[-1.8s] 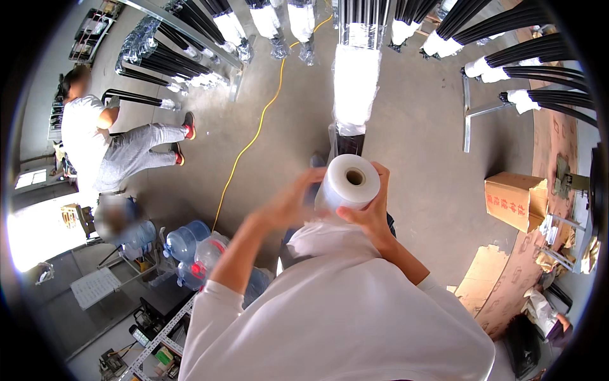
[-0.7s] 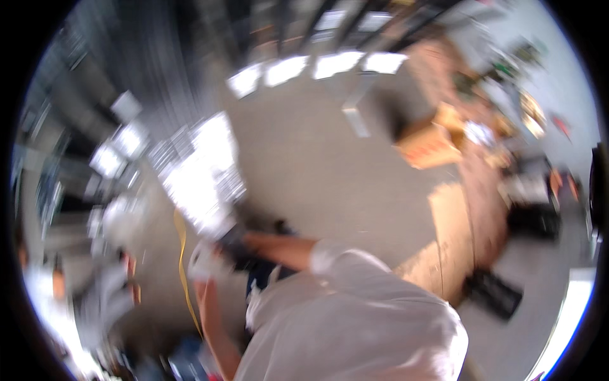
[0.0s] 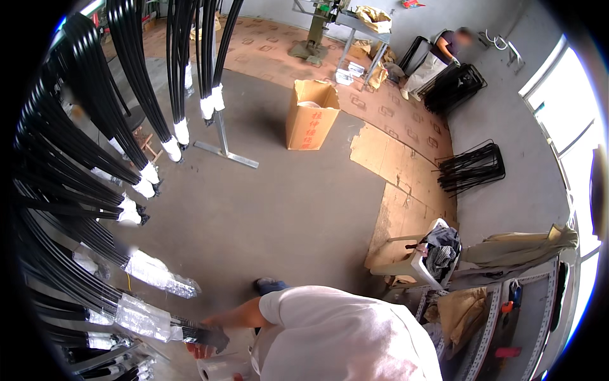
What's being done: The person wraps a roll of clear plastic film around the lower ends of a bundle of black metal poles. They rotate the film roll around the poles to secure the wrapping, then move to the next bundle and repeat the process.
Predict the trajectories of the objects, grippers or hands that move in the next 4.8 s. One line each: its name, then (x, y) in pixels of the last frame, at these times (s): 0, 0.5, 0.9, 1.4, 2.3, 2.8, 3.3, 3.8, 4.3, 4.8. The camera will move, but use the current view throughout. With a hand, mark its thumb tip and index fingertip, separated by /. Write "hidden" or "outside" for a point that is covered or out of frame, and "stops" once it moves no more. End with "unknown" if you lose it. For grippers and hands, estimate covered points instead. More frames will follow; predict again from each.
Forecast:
roll of clear plastic film: (221, 368) (230, 359) (223, 352) (217, 330) (254, 296) (225, 344) (210, 349) (204, 361) (205, 358) (223, 369)
bundle of black metal poles: (90, 295) (93, 295) (93, 297) (93, 297) (111, 302) (94, 309) (83, 309) (88, 308) (113, 331) (115, 313)
left hand: (217, 332)/(206, 330) (222, 325)/(207, 322) (225, 322)/(207, 318) (236, 320)/(214, 313) (205, 316)/(205, 312) (199, 345)/(188, 335) (195, 360)/(192, 344) (207, 360)/(201, 351) (203, 360)/(199, 349) (229, 378)/(220, 364)
right hand: (191, 331)/(192, 339) (184, 313)/(180, 332) (222, 346)/(209, 332) (227, 351)/(219, 313) (242, 301)/(245, 272) (200, 332)/(198, 336) (202, 335)/(198, 337) (194, 337)/(196, 340) (199, 365)/(188, 346) (196, 350)/(190, 341)

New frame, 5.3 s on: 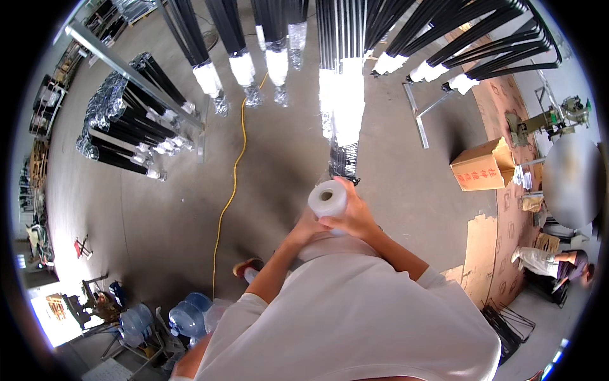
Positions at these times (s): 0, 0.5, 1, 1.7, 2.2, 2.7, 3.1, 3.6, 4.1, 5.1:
roll of clear plastic film: (328, 201) (378, 172) (319, 191) (314, 190) (345, 205) (343, 228) (340, 231) (268, 192) (282, 157) (343, 170)
bundle of black metal poles: (350, 62) (347, 70) (298, 50) (319, 47) (342, 53) (336, 54) (339, 56) (333, 53) (319, 50) (330, 45)
left hand: (331, 225)/(332, 193) (335, 154)/(339, 155) (320, 187)/(314, 155) (319, 172)/(323, 154) (340, 178)/(340, 167) (331, 181)/(330, 161) (330, 254)/(337, 211) (269, 196)/(260, 172) (294, 158)/(295, 153) (313, 170)/(322, 155)
right hand: (324, 217)/(338, 179) (371, 182)/(377, 147) (315, 165)/(308, 163) (325, 168)/(311, 173) (346, 214)/(357, 202) (367, 247)/(354, 206) (346, 247)/(347, 208) (336, 155)/(310, 160) (325, 165)/(319, 166) (341, 180)/(344, 153)

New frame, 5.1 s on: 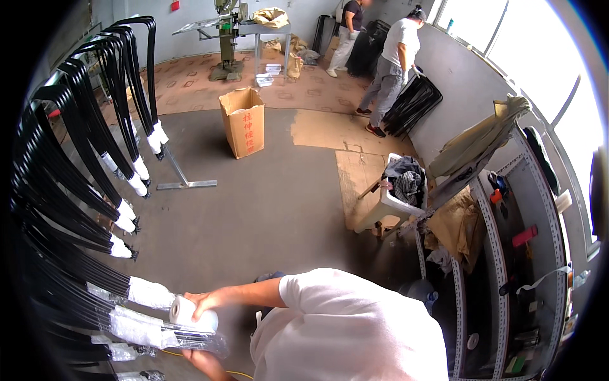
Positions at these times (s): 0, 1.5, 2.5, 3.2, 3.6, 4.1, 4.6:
roll of clear plastic film: (193, 314) (218, 305) (256, 269) (258, 315) (243, 314) (158, 262) (89, 214)
bundle of black metal poles: (95, 312) (95, 317) (105, 308) (100, 301) (95, 292) (60, 269) (60, 269)
left hand: (194, 337)/(184, 324) (201, 339)/(193, 331) (185, 333)/(192, 312) (169, 323)/(192, 311) (171, 322)/(176, 315) (169, 301)/(172, 295) (72, 250)/(66, 249)
right hand: (199, 321)/(182, 308) (213, 293)/(210, 299) (235, 256)/(234, 272) (257, 284)/(241, 323) (236, 293)/(224, 320) (152, 244)/(137, 254) (90, 210)/(72, 198)

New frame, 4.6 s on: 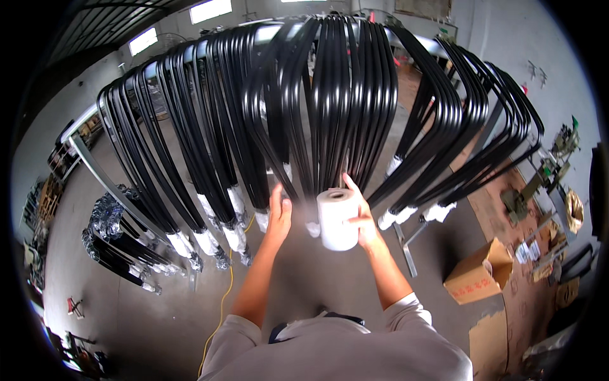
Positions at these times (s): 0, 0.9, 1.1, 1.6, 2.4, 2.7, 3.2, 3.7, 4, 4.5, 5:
roll of clear plastic film: (338, 219) (322, 129) (328, 177) (355, 262) (346, 275) (348, 276) (351, 277) (348, 272) (347, 269) (353, 273) (349, 277)
bundle of black metal poles: (328, 129) (317, 171) (320, 214) (321, 173) (302, 174) stops
left hand: (287, 198)/(283, 182) (288, 110)/(298, 122) (284, 120)/(305, 129) (309, 197)/(318, 199) (324, 276)/(330, 264) (324, 273)/(324, 267) (326, 275)/(327, 265) (332, 277)/(328, 273) (329, 274)/(325, 266) (334, 278)/(335, 274) (327, 280)/(325, 272)
right hand: (344, 226)/(343, 176) (323, 121)/(339, 100) (335, 170)/(340, 141) (370, 253)/(342, 247) (340, 268)/(322, 268) (341, 266)/(325, 264) (351, 266)/(337, 263) (351, 270)/(340, 265) (351, 263)/(338, 259) (355, 268)/(348, 264) (345, 267)/(333, 268)

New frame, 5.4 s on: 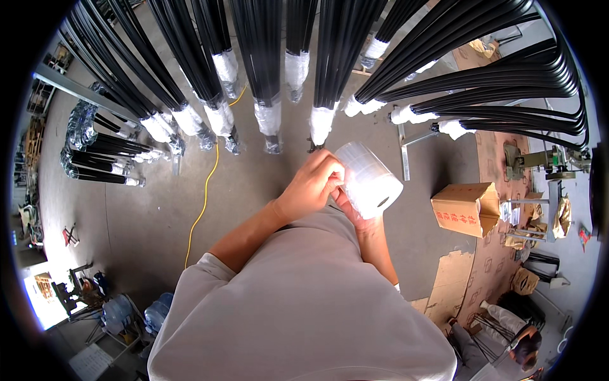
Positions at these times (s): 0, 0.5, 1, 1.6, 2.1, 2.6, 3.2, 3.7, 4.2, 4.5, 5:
roll of clear plastic film: (367, 180) (367, 178) (362, 177) (367, 170) (334, 177) (346, 157) (358, 122) (351, 137) (336, 131) (346, 125) (346, 130)
bundle of black metal poles: (338, 57) (338, 57) (338, 57) (338, 57) (338, 57) (338, 57) (338, 42) (347, 80) (373, 74) (359, 62) (382, 53)
left hand: (339, 177)/(337, 174) (340, 173)/(338, 170) (340, 184)/(348, 170) (342, 153)/(340, 146) (317, 134)/(323, 138) (296, 121)/(298, 122) (317, 96)/(324, 91) (311, 149)/(308, 148) (330, 147)/(345, 138) (341, 150)/(352, 137) (339, 146)/(355, 135)
right hand: (364, 167)/(349, 163) (368, 165)/(354, 160) (378, 170)/(363, 157) (392, 189)/(386, 160) (351, 189)/(350, 158) (344, 152)/(363, 147) (344, 121)/(376, 118) (339, 153)/(345, 119) (355, 154)/(364, 128) (322, 177)/(319, 158) (333, 163)/(321, 153)

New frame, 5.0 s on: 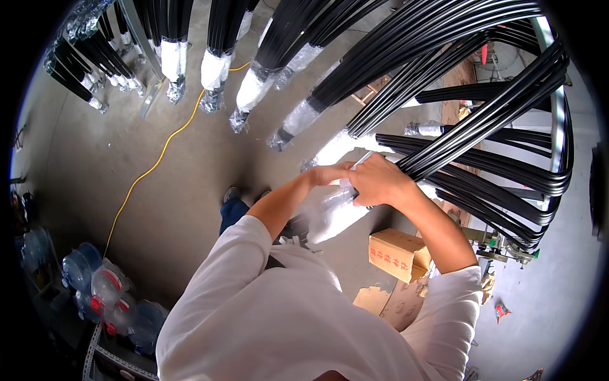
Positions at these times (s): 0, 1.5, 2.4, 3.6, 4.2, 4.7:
roll of clear plastic film: (364, 164) (347, 238) hidden (305, 226) (368, 241) (286, 180)
bundle of black metal poles: (457, 143) (418, 162) (405, 135) (375, 139) (365, 144) (357, 147)
left hand: (357, 177)/(366, 170) (336, 259)/(340, 214) (380, 188)/(378, 179) (285, 253)/(287, 210) (339, 199)/(337, 191) (295, 206)/(294, 157)
right hand: (360, 196)/(351, 181) (351, 268)/(378, 238) (328, 163)/(321, 156) (300, 260)/(322, 219) (362, 248)/(375, 234) (308, 188)/(297, 176)

